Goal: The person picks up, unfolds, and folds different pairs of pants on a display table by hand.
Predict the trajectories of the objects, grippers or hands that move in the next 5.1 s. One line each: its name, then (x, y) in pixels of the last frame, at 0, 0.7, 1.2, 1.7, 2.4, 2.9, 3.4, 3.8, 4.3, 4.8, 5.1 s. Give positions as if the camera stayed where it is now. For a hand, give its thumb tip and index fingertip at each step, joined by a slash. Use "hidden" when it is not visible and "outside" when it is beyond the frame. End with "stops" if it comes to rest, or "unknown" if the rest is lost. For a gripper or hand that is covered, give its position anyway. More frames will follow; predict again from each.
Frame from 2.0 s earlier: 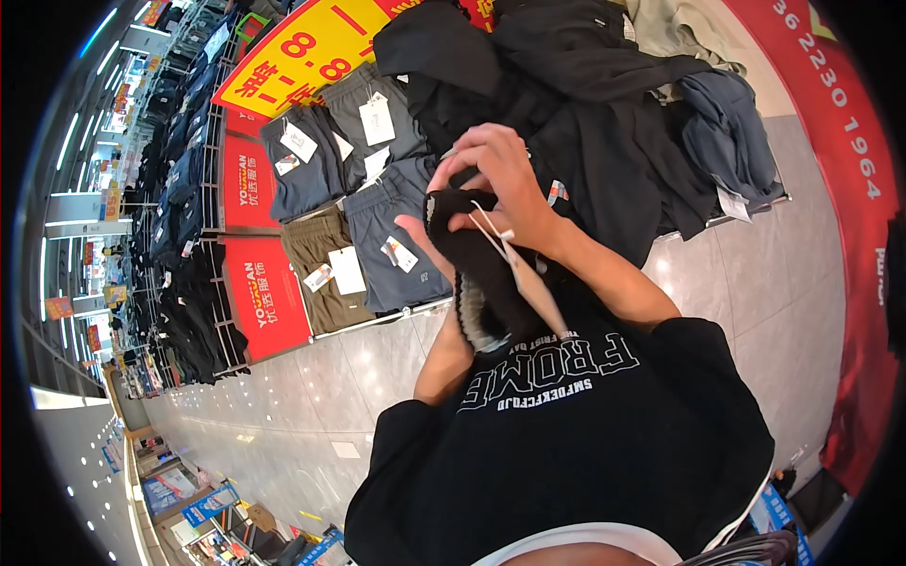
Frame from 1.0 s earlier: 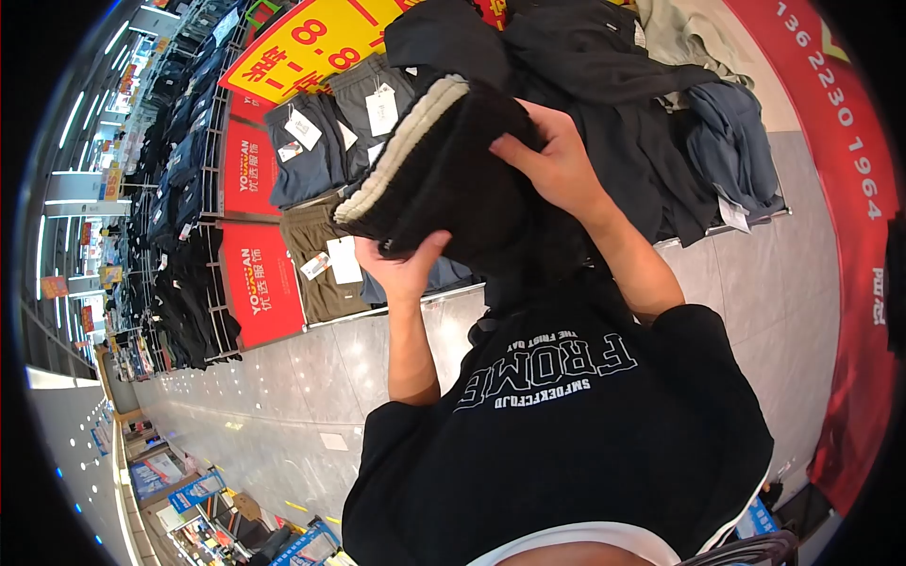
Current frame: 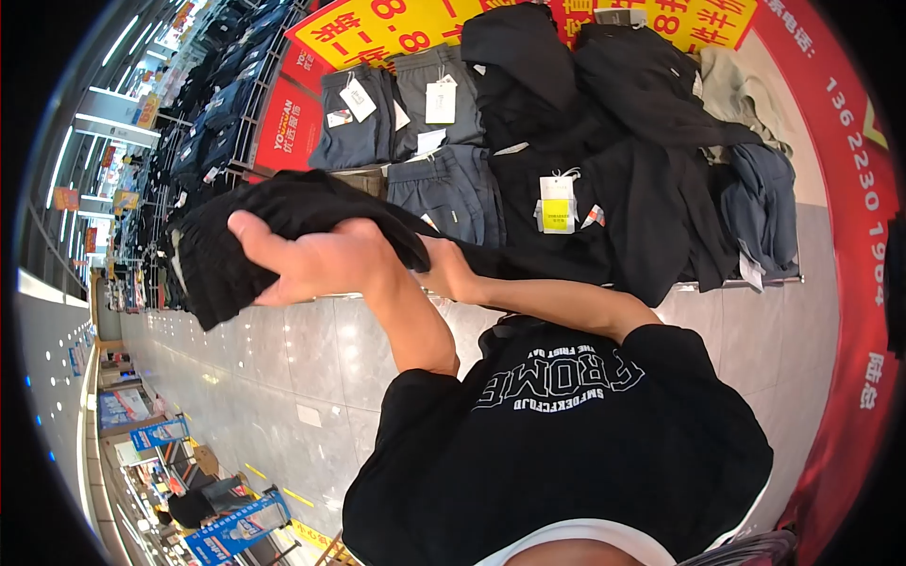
black fleece-lined sweatpants: (396, 226) (460, 168) (519, 209) (562, 217) (541, 253) (521, 252) (535, 234) (510, 243) (506, 246) (523, 238) (521, 239)
left hand: (236, 217)/(219, 230) (257, 197)/(271, 168) (380, 236)/(378, 234) (394, 223)/(384, 219) (351, 256)/(359, 253) (360, 263)/(370, 262) (294, 291)/(302, 283) (322, 309)/(328, 301) (329, 316)/(335, 309) stops
right hand: (413, 271)/(413, 237) (768, 165)/(799, 148) (698, 212)/(720, 217) (722, 183)/(726, 177) (720, 181)/(726, 181) (631, 290)/(641, 266) (700, 229)/(720, 211) (643, 192)/(656, 178) (640, 212)/(640, 205) (663, 179)/(669, 172) (669, 191)/(676, 183)

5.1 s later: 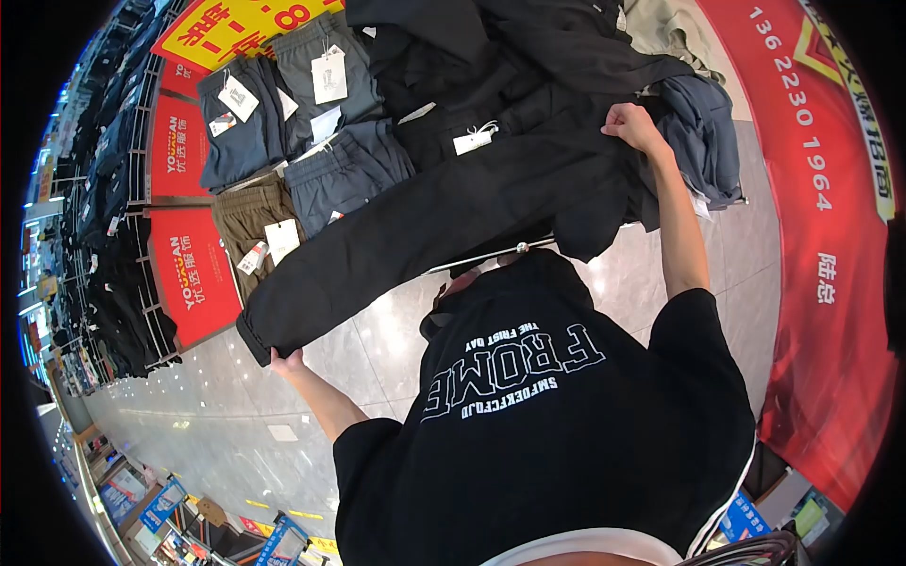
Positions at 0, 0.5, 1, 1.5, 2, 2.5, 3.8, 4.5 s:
black fleece-lined sweatpants: (446, 212) (443, 215) (432, 220) (404, 234) (398, 237) (427, 248) (458, 228) (457, 229)
right hand: (603, 135)/(610, 124) (588, 116)/(589, 117) (582, 124)/(602, 119) (572, 139)/(584, 131) (593, 126)/(593, 109) (627, 151)/(633, 148) (617, 173)/(615, 165) (614, 224)/(615, 202)

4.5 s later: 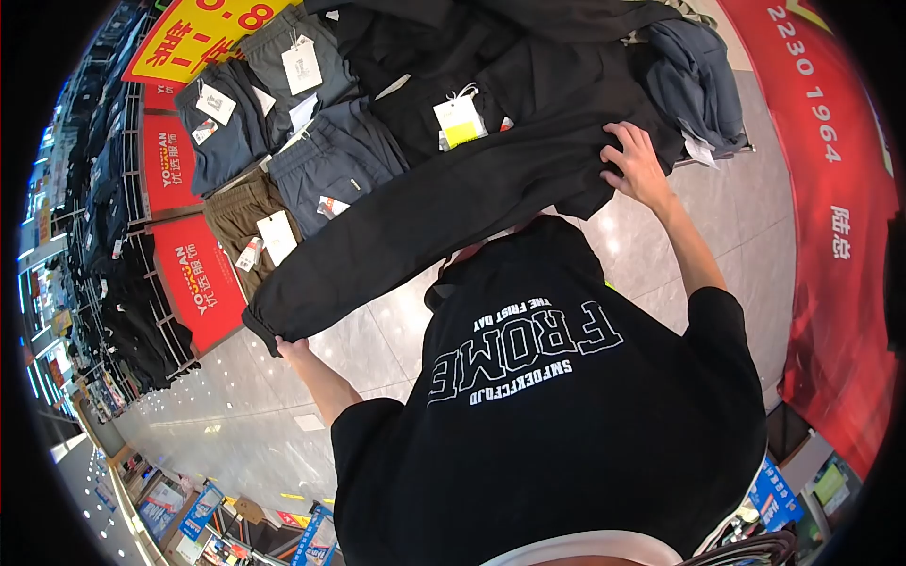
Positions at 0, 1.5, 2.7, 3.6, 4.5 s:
black fleece-lined sweatpants: (446, 198) (348, 125) (476, 144) (467, 152) (424, 172)
left hand: (273, 335)/(282, 326) (136, 319)/(141, 319) (362, 204)/(353, 206) (379, 192)/(374, 200) (286, 250)/(263, 271)
right hand: (610, 176)/(608, 153) (697, 15)/(700, 10) (677, 103)/(663, 119) (692, 120)/(679, 119) (486, 197)/(492, 169)

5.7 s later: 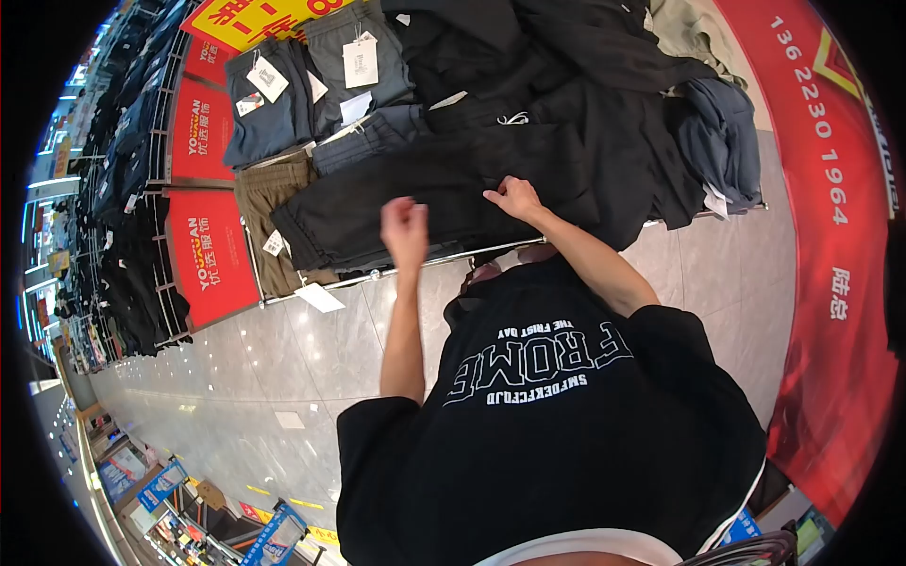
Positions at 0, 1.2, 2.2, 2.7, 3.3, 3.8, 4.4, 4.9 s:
black fleece-lined sweatpants: (467, 184) (479, 182) (526, 180) (546, 162) (526, 180) (539, 173) (549, 166) (546, 167)
left hand: (420, 208)/(407, 201) (521, 221)/(519, 204) (563, 228)/(564, 170) (552, 210)/(530, 152) (426, 220)/(426, 216) (528, 223)/(524, 208) (555, 220)/(551, 218) (529, 201)/(526, 191)
right hand: (486, 199)/(504, 194) (512, 205)/(511, 202) (573, 181)/(573, 203) (581, 171)/(597, 183) (697, 154)/(699, 166) (689, 151)/(700, 162) (695, 151)/(694, 165) (701, 145)/(695, 158)

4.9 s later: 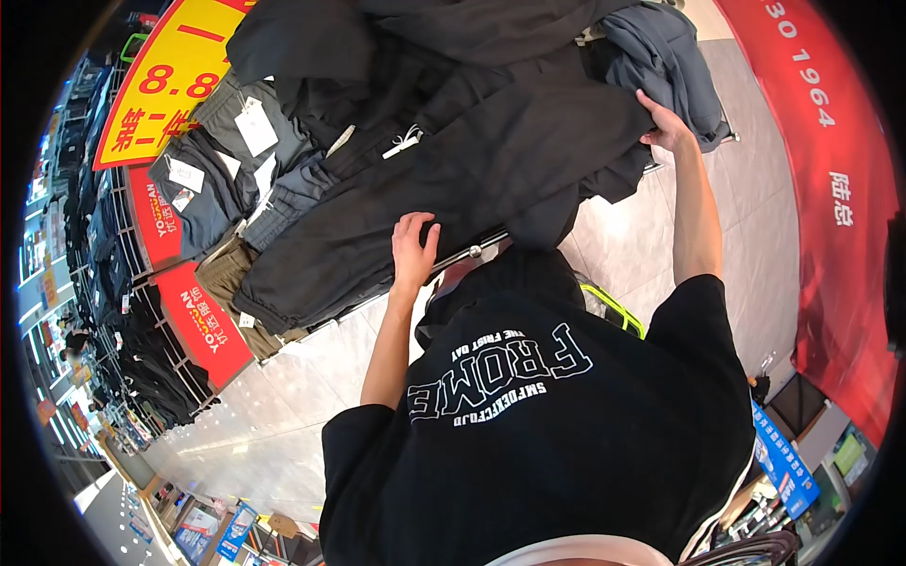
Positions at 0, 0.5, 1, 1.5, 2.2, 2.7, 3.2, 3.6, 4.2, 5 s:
black fleece-lined sweatpants: (446, 184) (447, 181) (412, 212) (407, 218) (414, 212) (412, 201) (395, 219) (384, 233) (390, 217) (376, 250)
left hand: (437, 226)/(432, 216) (495, 223)/(480, 177) (300, 309)/(287, 318) (281, 317)/(278, 326) (286, 318)/(275, 327) (278, 313)/(270, 320) (287, 313)/(283, 318) (326, 271)/(312, 276) (412, 237)/(408, 229) (383, 276)/(384, 247)
right hand: (634, 92)/(631, 109) (645, 93)/(644, 109) (640, 113)/(643, 119) (641, 108)/(643, 120) (664, 111)/(659, 118) (525, 135)/(556, 160) (415, 268)/(406, 253) (433, 179)/(425, 159) (405, 244)/(410, 223) (430, 224)/(415, 216)

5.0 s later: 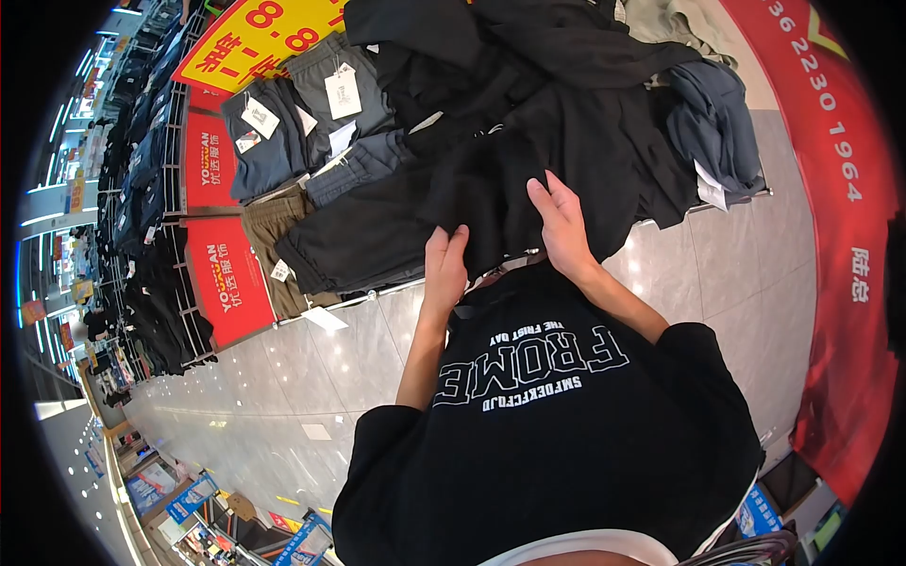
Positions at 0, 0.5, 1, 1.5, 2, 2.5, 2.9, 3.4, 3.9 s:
black fleece-lined sweatpants: (467, 201) (478, 197) (479, 200) (510, 193) (530, 178) (560, 180) (521, 191) (516, 203) (514, 199)
left hand: (467, 227)/(473, 203) (487, 236)/(490, 209) (533, 264)/(536, 220) (473, 221)/(474, 214) (563, 210)/(559, 193) (611, 207)/(603, 170) (359, 271)/(338, 281) (324, 279)/(317, 283) (342, 272)/(335, 279)
right hand: (528, 184)/(513, 177) (513, 232)/(524, 219) (552, 184)/(548, 190) (697, 147)/(697, 154) (686, 150)/(695, 155) (723, 140)/(735, 136) (726, 155)/(724, 166) (737, 156)/(743, 154) (736, 154)/(736, 159)

